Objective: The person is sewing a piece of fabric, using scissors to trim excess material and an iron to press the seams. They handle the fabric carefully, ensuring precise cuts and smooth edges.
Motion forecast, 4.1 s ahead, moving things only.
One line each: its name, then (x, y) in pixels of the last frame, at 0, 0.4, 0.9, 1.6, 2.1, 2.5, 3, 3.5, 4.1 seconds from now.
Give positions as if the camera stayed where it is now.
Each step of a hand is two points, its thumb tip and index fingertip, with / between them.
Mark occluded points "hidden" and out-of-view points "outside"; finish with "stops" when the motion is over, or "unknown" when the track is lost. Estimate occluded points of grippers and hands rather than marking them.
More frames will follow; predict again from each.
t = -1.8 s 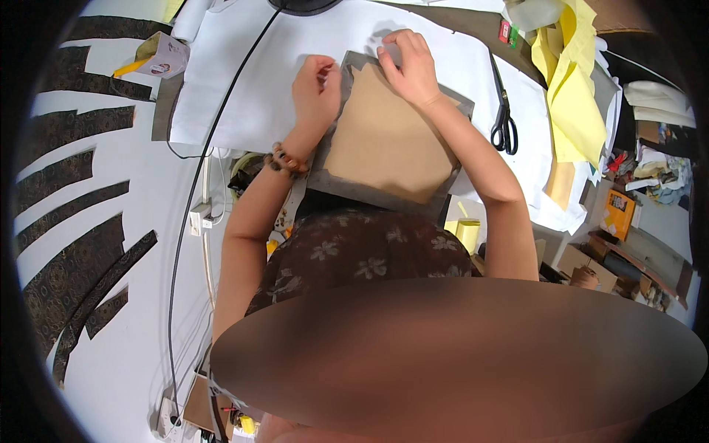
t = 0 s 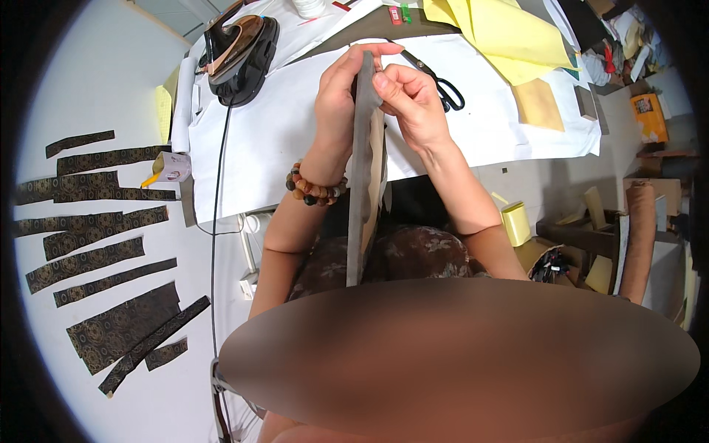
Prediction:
tan square board with grey fabric edging: (367, 161) (370, 164) (374, 163) (375, 165) (372, 161) (371, 145) (301, 132) (323, 135) (317, 153)
left hand: (353, 47)/(395, 49) (377, 46)/(401, 50) (379, 43)/(404, 48) (371, 44)/(406, 54) (369, 42)/(400, 53) (354, 66)/(385, 60) (257, 199)/(241, 178) (273, 79)/(277, 81) (299, 146)/(287, 119)
right hand: (375, 77)/(385, 102) (370, 72)/(383, 95) (379, 67)/(392, 89) (381, 59)/(384, 78) (390, 73)/(381, 99) (377, 84)/(379, 91) (329, 92)/(347, 87) outside (226, 19)/(215, 14)

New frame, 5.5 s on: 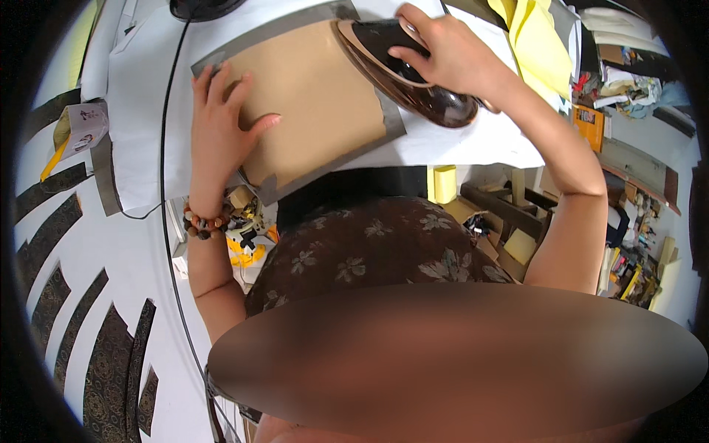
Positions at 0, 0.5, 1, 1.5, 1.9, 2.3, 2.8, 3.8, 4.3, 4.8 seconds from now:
black and copper cordless iron: (405, 69) (427, 104) (414, 100) (436, 122) (414, 122) (455, 105) (417, 116) (416, 44) (409, 33) (434, 123)
left hand: (271, 118)/(247, 74) (302, 135)/(286, 71) (304, 133)/(293, 70) (301, 131)/(283, 69) (301, 134)/(285, 73) (303, 130)/(287, 71) (304, 127)/(284, 68) (306, 138)/(285, 72) (302, 138)/(282, 75) (298, 51)/(274, 9)
right hand: (395, 46)/(398, 20) (431, 90)/(437, 62) (417, 79)/(429, 58) (445, 123)/(446, 98) (421, 123)/(425, 98) (458, 71)/(468, 51) (416, 92)/(415, 65) outside (389, 13)/outside (461, 139)/(463, 98)

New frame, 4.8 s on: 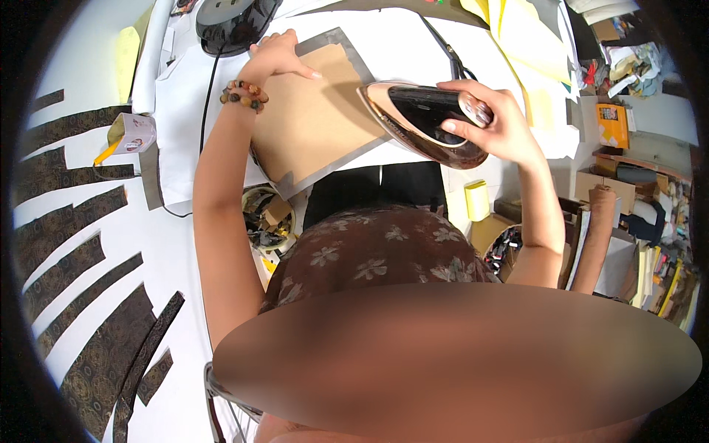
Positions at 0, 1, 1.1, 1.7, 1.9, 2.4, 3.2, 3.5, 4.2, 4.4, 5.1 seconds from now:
tan square board with grey fabric edging: (312, 114) (312, 108) (313, 110) (325, 112) (322, 116) (316, 117) (323, 139) (304, 154) (305, 165) (305, 168) (312, 159)
black and copper cordless iron: (427, 120) (526, 88) (524, 92) (547, 96) (556, 91) (509, 116) (513, 103) (510, 132) (488, 112) (487, 141) (483, 151)
left hand: (312, 77)/(290, 44) (332, 80)/(331, 46) (332, 80)/(332, 41) (353, 83)/(345, 41) (348, 91)/(351, 50) (350, 94)/(345, 61) (368, 148)/(328, 140) (363, 166)/(324, 167) (378, 180)/(332, 152) (385, 188)/(332, 141) (385, 183)/(320, 138)
right hand: (447, 126)/(442, 89) (553, 54)/(534, 7) (543, 57)/(521, 13) (580, 37)/outside (577, 66)/(566, 19) (518, 162)/(510, 124) (588, 161)/(555, 68) (580, 190)/(559, 105) (536, 95)/(511, 57) (506, 109)/(502, 93) (477, 111)/(524, 95)

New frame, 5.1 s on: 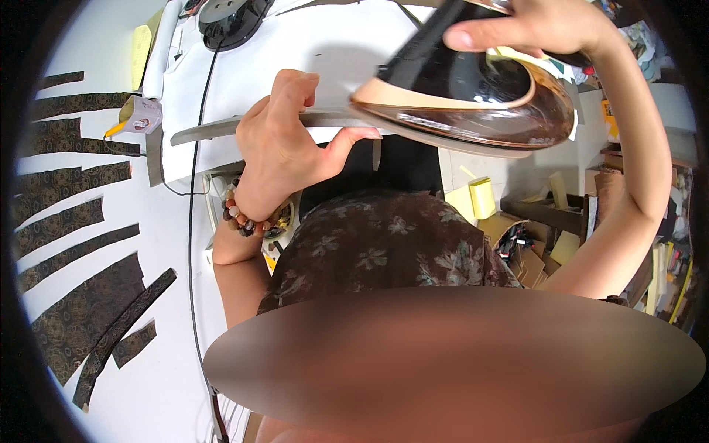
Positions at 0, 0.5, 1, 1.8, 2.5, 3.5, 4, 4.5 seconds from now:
tan square board with grey fabric edging: (308, 120) (307, 116) (305, 90) (294, 86) (291, 63) (306, 85) (320, 92) (327, 83)
black and copper cordless iron: (465, 89) (460, 83) (530, 80) (470, 92) (485, 69) outside outside outside
left hand: (376, 137)/(314, 89) (378, 131)/(309, 90) (358, 81)/(319, 62) (333, 58)/(289, 48) outside (246, 112)/(258, 111) (264, 134)/(277, 133) (273, 156)/(276, 138)
right hand: (451, 46)/(498, 39) (428, 44)/(461, 36) (578, 80)/(548, 44) (529, 111)/(504, 57) (548, 106)/(525, 52) outside outside outside

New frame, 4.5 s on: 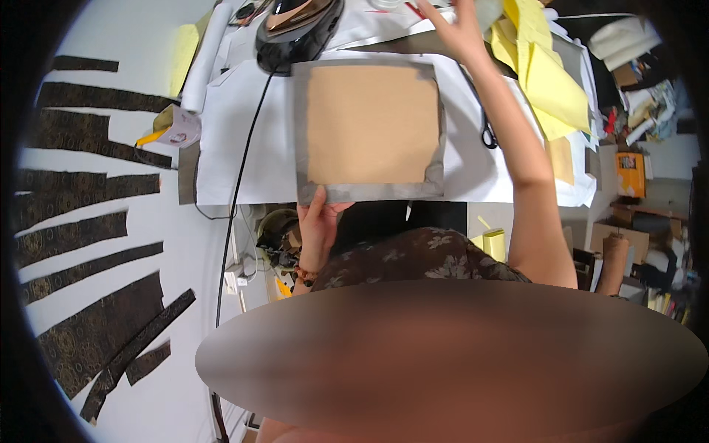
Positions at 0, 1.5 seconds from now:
tan square board with grey fabric edging: (370, 127) (406, 104)
left hand: (317, 189)/(318, 172) (369, 148)/(358, 125)
right hand: (422, 4)/outside (378, 150)/(380, 142)

